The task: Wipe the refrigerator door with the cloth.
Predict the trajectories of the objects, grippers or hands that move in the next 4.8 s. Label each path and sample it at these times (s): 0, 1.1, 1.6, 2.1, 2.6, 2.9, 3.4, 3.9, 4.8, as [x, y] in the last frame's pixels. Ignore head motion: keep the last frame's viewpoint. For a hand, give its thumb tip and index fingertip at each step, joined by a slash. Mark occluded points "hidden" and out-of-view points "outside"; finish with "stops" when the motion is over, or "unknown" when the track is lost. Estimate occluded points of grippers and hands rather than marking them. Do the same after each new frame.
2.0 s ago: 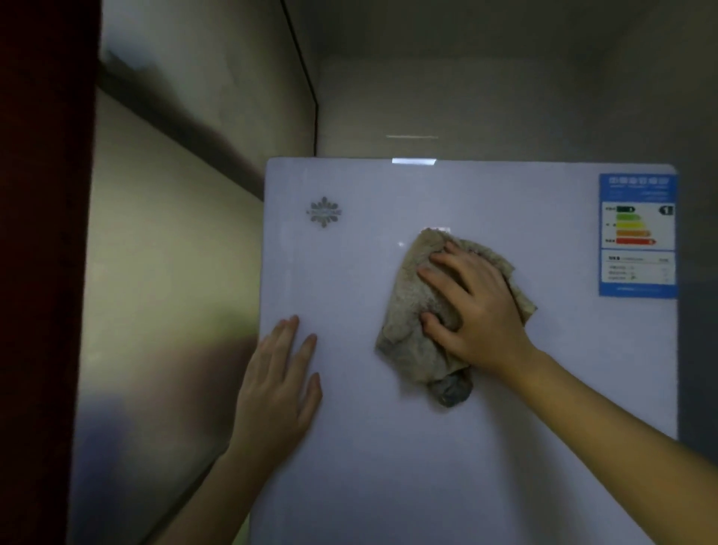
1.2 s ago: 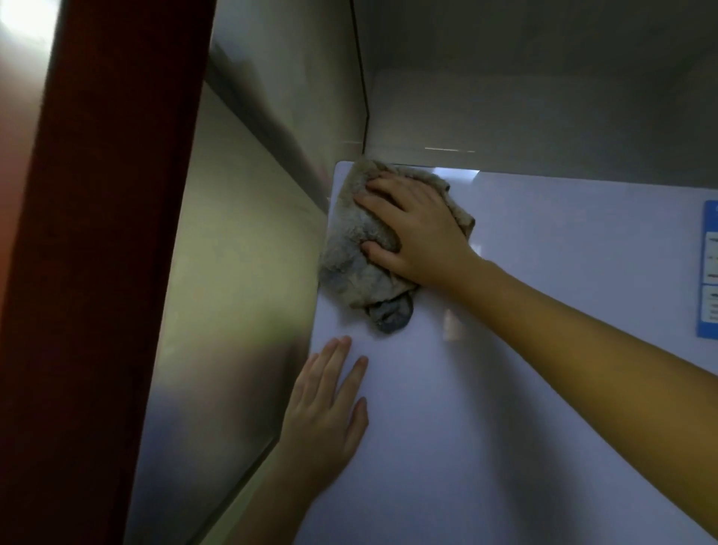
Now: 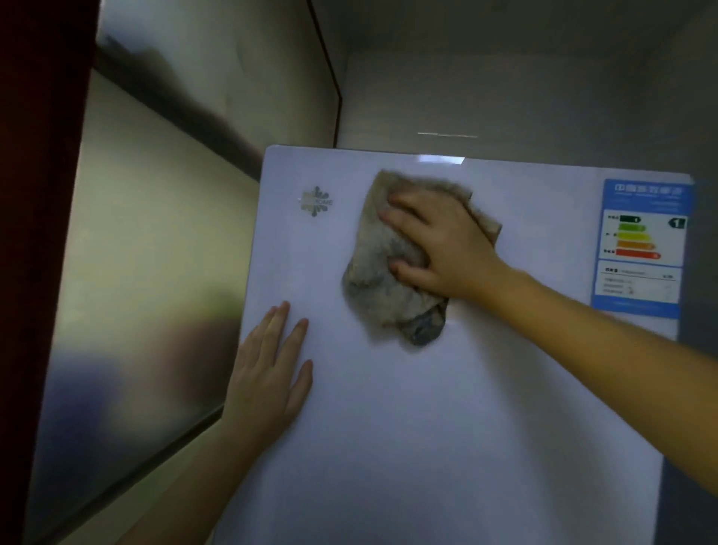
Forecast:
gray-beige cleaning cloth: [411, 254] [524, 354] [555, 342] [605, 453] [591, 496] [571, 504] [493, 421] [430, 390] [366, 394]
left hand: [305, 358]/[296, 320] [374, 365]/[362, 323] [376, 366]/[362, 324] [374, 367]/[359, 322] [372, 366]/[360, 324] [356, 363]/[346, 322] [311, 374]/[302, 335] [291, 391]/[286, 353] [267, 435]/[260, 395]
right hand: [390, 261]/[385, 208] [505, 356]/[489, 304] [533, 340]/[531, 288] [579, 449]/[563, 397] [565, 490]/[552, 438] [545, 498]/[525, 447] [471, 410]/[464, 374] [410, 383]/[401, 345] [349, 387]/[349, 350]

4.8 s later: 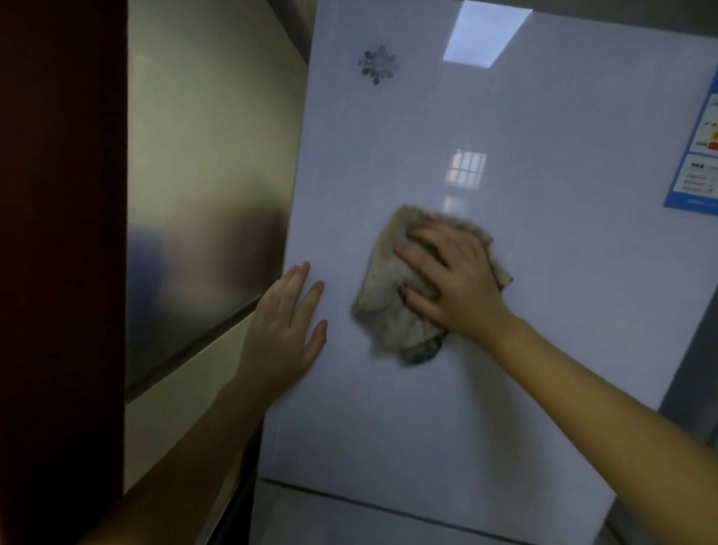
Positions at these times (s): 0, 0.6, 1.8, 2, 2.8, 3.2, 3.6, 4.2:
gray-beige cleaning cloth: [421, 282] [376, 398] [347, 399] [327, 468] [394, 507] [461, 410] [470, 525] [526, 468]
left hand: [320, 316]/[312, 279] [300, 378]/[296, 341] [288, 391]/[283, 357] [291, 395]/[286, 359] [335, 396]/[328, 360] [365, 406]/[363, 370] [394, 419]/[392, 382] [426, 418]/[427, 379]
right hand: [403, 276]/[405, 239] [358, 398]/[346, 368] [330, 395]/[328, 362] [314, 466]/[302, 439] [378, 501]/[366, 474] [442, 404]/[448, 367] [451, 517]/[445, 484] [508, 457]/[513, 420]

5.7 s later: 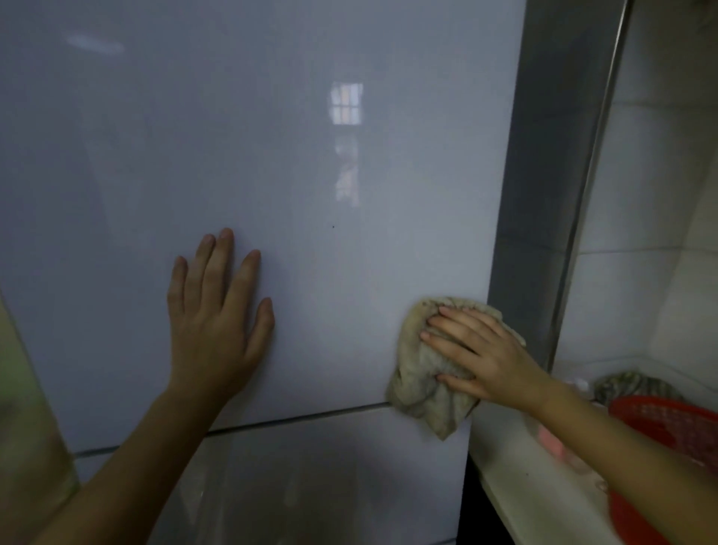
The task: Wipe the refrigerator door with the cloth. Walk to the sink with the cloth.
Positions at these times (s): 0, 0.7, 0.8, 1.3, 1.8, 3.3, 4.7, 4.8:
gray-beige cleaning cloth: [445, 363] [417, 157] [389, 167] [345, 331] [384, 507] hidden hidden hidden
left hand: [261, 296]/[245, 252] [222, 257]/[204, 211] [216, 256]/[200, 210] [219, 277]/[207, 231] [231, 421]/[237, 397] unknown
right hand: [433, 366]/[423, 326] [398, 170]/[405, 92] [366, 191]/[369, 103] [329, 337]/[309, 307] [393, 491]/[381, 441] unknown

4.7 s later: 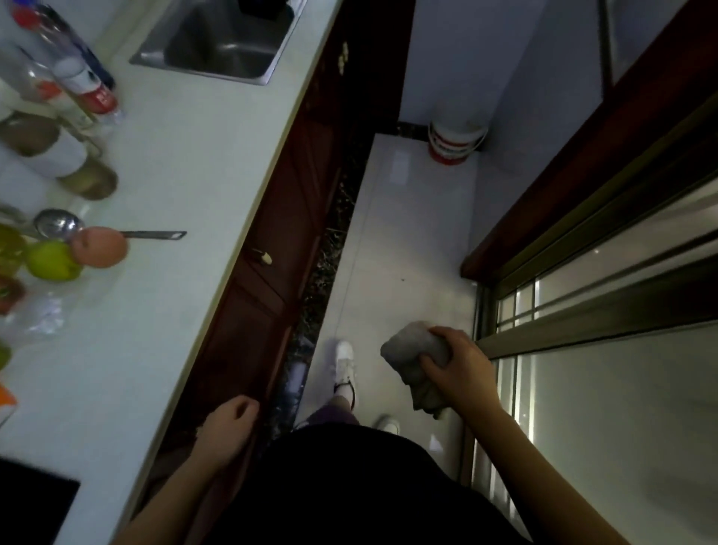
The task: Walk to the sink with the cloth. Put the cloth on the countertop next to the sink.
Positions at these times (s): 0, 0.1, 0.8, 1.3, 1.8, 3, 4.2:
gray-beige cleaning cloth: [417, 365] [420, 335] [474, 194] [474, 86] [474, 22] outside outside
left hand: [256, 407]/[260, 419] [264, 372]/[270, 383] [343, 180]/[345, 187] [352, 132]/[354, 142] [369, 37]/[367, 53] outside outside
right hand: [422, 360]/[429, 334] [425, 330]/[432, 305] [480, 189]/[490, 177] [479, 79]/[485, 70] [478, 16]/[485, 9] outside outside

